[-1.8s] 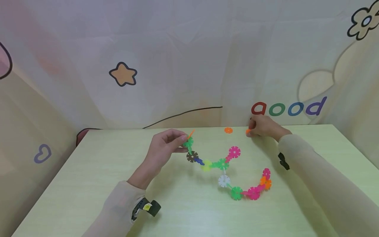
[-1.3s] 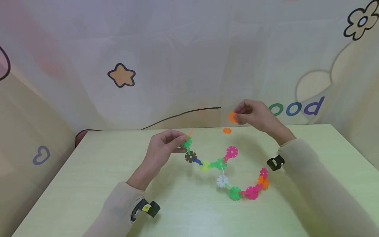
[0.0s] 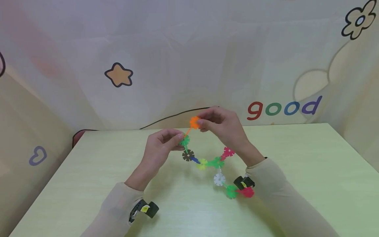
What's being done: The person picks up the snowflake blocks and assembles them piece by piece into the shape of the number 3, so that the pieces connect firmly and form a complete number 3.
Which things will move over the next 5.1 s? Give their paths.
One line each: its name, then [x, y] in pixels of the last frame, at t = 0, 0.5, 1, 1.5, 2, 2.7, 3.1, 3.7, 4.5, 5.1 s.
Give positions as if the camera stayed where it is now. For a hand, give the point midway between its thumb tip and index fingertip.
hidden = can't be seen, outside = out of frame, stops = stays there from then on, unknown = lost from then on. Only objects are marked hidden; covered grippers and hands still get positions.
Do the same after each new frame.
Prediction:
orange snowflake block: [195, 122] [192, 126] [190, 127] [191, 128] [192, 129] [191, 130] [190, 130] [185, 134] stops
right hand: [199, 121] [197, 126] [195, 127] [196, 129] [197, 131] [196, 131] [193, 128] [194, 125] [225, 125] [225, 132]

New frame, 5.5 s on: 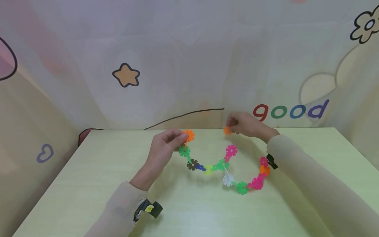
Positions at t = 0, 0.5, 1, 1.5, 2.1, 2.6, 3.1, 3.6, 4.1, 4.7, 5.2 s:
multicolored snowflake block assembly: [223, 165] [223, 165] [223, 165] [224, 166] [224, 170] [224, 167] [217, 159] [216, 157] [214, 153] [215, 147] [214, 144]
orange snowflake block: [189, 136] [189, 135] [189, 134] [190, 135] [191, 138] [190, 136] [182, 132] [180, 131] [179, 130] [181, 129] [182, 133]
orange snowflake block: [228, 130] [215, 120] [203, 127] [200, 129] [200, 131] [198, 131] [189, 126] [187, 125] [186, 125] [187, 124] [187, 131]
left hand: [190, 135] [189, 134] [189, 134] [191, 135] [192, 137] [190, 135] [183, 131] [182, 131] [181, 130] [182, 128] [182, 133]
right hand: [227, 128] [217, 121] [207, 129] [204, 131] [202, 135] [204, 130] [245, 126] [253, 145] [252, 149] [251, 138] [251, 133]

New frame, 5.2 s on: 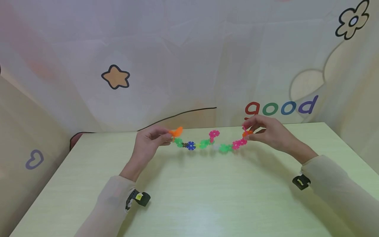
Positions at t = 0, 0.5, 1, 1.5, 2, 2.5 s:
orange snowflake block: [174, 133] [175, 139] [174, 146] [176, 153] stops
orange snowflake block: [179, 131] [179, 139] [178, 149] [180, 158] [180, 158] [180, 154]
left hand: [175, 133] [174, 139] [174, 146] [176, 151] [177, 151] [180, 150]
right hand: [243, 131] [242, 141] [240, 155] [238, 164] [233, 138] [227, 141]

